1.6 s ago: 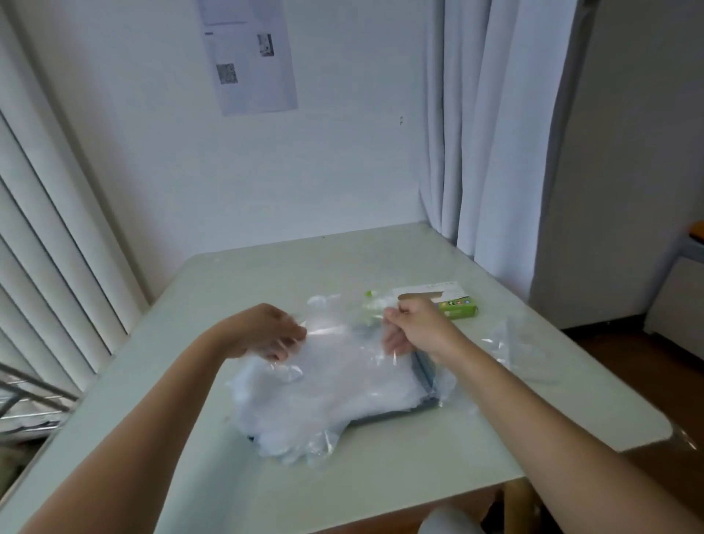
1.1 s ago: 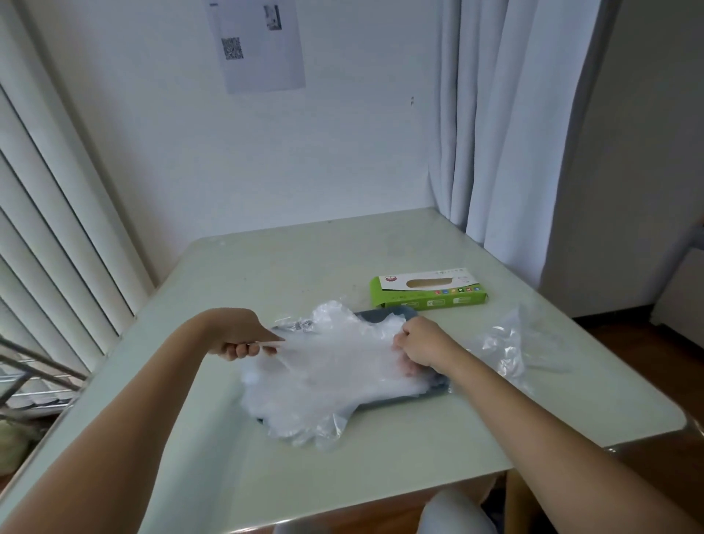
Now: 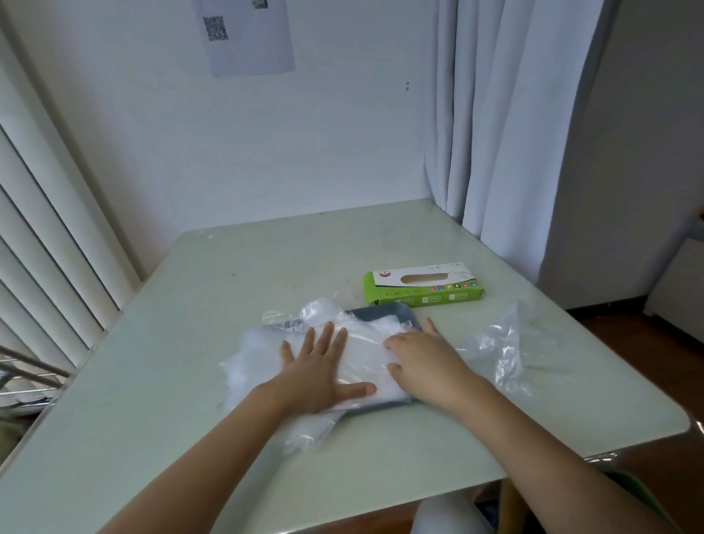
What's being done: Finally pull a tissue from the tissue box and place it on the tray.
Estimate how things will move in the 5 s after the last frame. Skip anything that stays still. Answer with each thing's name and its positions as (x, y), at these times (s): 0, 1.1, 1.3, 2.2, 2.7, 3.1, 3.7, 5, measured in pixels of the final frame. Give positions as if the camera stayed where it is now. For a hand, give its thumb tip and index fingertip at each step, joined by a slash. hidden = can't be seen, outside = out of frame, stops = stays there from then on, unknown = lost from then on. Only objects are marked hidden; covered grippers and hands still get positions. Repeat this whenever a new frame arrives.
clear plastic glove: hidden (490, 349) (484, 358) (399, 266) (356, 292) (385, 301) (355, 267) (346, 362)
left hand: (372, 386)/(342, 328) (314, 330)/(315, 322) (367, 332)/(372, 336) (358, 216)/(368, 234) (393, 206)/(391, 225) (391, 278)/(372, 219) (328, 256)/(333, 274) (343, 344)/(346, 324)
right hand: (392, 355)/(388, 341) (483, 370)/(481, 382) (481, 344)/(482, 353) (532, 319)/(540, 343) (422, 209)/(407, 246) (387, 265)/(372, 274) (421, 242)/(408, 226) (391, 330)/(399, 329)

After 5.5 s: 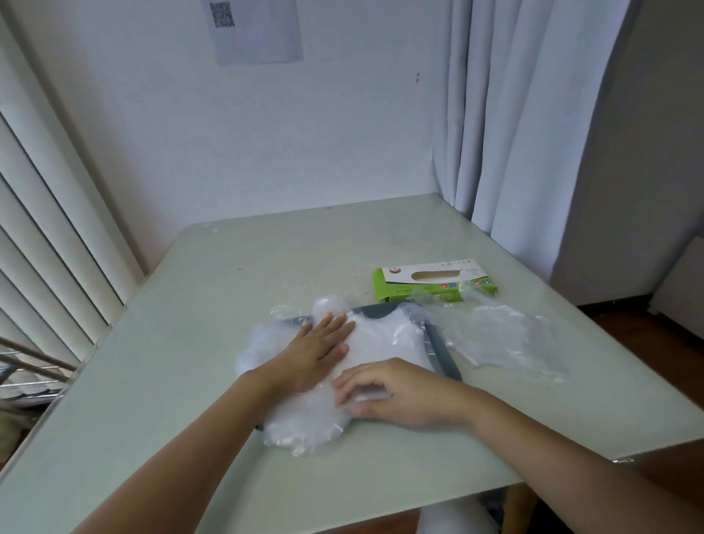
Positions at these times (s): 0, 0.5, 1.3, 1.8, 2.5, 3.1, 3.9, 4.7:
clear plastic glove: (347, 369) (351, 365) (333, 359) stops
clear plastic glove: (500, 333) (500, 333) (492, 331) (532, 341) (541, 327) (506, 364) (523, 355) (564, 296)
left hand: (349, 345)/(349, 318) (366, 391)/(352, 318) (448, 347)/(451, 317) (492, 315)/(493, 313) (444, 286)/(438, 290) (458, 317)/(456, 319) (447, 324)/(461, 318) (497, 352)/(468, 364)
right hand: (349, 407)/(335, 397) (380, 393)/(376, 405) (522, 357)/(519, 366) (551, 358)/(559, 354) (614, 299)/(598, 300) (488, 372)/(503, 375) (528, 316)/(525, 320) (549, 236)/(557, 276)

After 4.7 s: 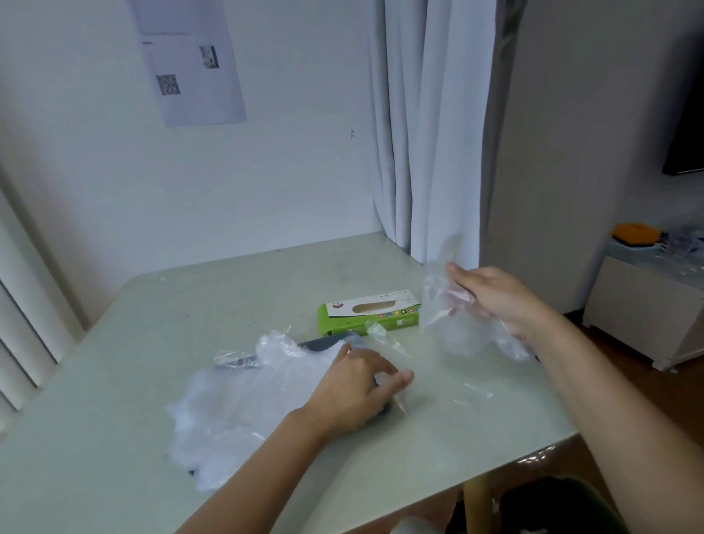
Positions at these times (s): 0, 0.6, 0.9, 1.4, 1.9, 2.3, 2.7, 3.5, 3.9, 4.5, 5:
clear plastic glove: (460, 314) (283, 356) (246, 370) (252, 391) (256, 390) (234, 354) (213, 324) (251, 393) (258, 389) (272, 392) (237, 404)
left hand: (410, 368)/(395, 384) (330, 310)/(350, 327) (277, 332)/(260, 352) (226, 384)/(217, 396) (273, 359)/(257, 326) (242, 311)/(236, 312) (211, 332)/(209, 331) (243, 363)/(253, 395) (313, 402)/(299, 366) (286, 431)/(265, 365) (250, 373)/(237, 354)
right hand: (445, 264)/(455, 297) (336, 259)/(344, 299) (320, 321)/(334, 329) (322, 361)/(325, 364) (301, 351)/(304, 354) (281, 301)/(280, 296) (308, 315)/(312, 317) (327, 395)/(308, 381) (302, 402)/(324, 417) (312, 415)/(323, 360) (377, 403)/(391, 327)

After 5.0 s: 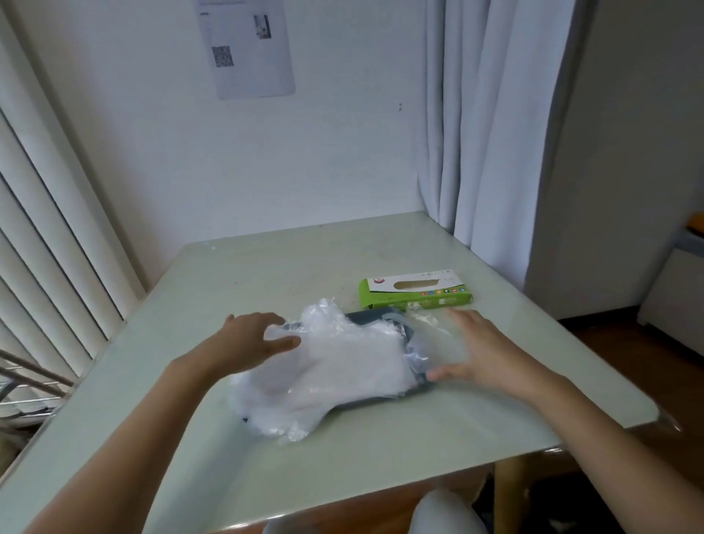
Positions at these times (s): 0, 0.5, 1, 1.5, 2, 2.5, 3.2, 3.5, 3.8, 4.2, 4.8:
clear plastic glove: (445, 344) (452, 357) (502, 344) (358, 304) (298, 254) (320, 358) (315, 359) (309, 365) (319, 371) (329, 361) (335, 357)
left hand: (300, 337)/(286, 319) (448, 375)/(438, 309) (432, 293)/(420, 310) (328, 275)/(330, 279) (264, 245)/(275, 232) (286, 376)/(312, 356) (293, 370)/(310, 377) (249, 291)/(284, 329) (333, 334)/(332, 312) (351, 384)/(327, 338) (305, 370)/(286, 345)
right hand: (421, 376)/(437, 305) (455, 353)/(454, 355) (432, 310)/(463, 316) (398, 273)/(401, 269) (346, 247)/(346, 246) (370, 351)/(365, 350) (350, 348)/(353, 344) (339, 379)/(333, 342) (339, 398)/(330, 345) (347, 398)/(345, 339) (400, 327)/(399, 311)

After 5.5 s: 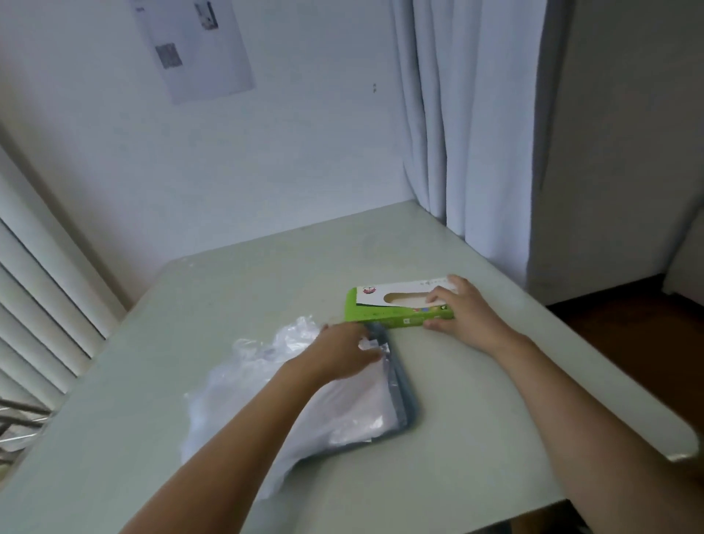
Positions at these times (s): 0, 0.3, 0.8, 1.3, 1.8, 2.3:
green and white cardboard box: (405, 303) (452, 264) (661, 336) outside outside outside
left hand: (380, 347)/(375, 341) (435, 297)/(399, 300) (595, 330)/(601, 330) outside/(691, 367) outside/(675, 411) outside/(675, 413)
right hand: (425, 327)/(427, 304) (454, 324)/(472, 302) (680, 379)/outside outside outside outside/(702, 497)

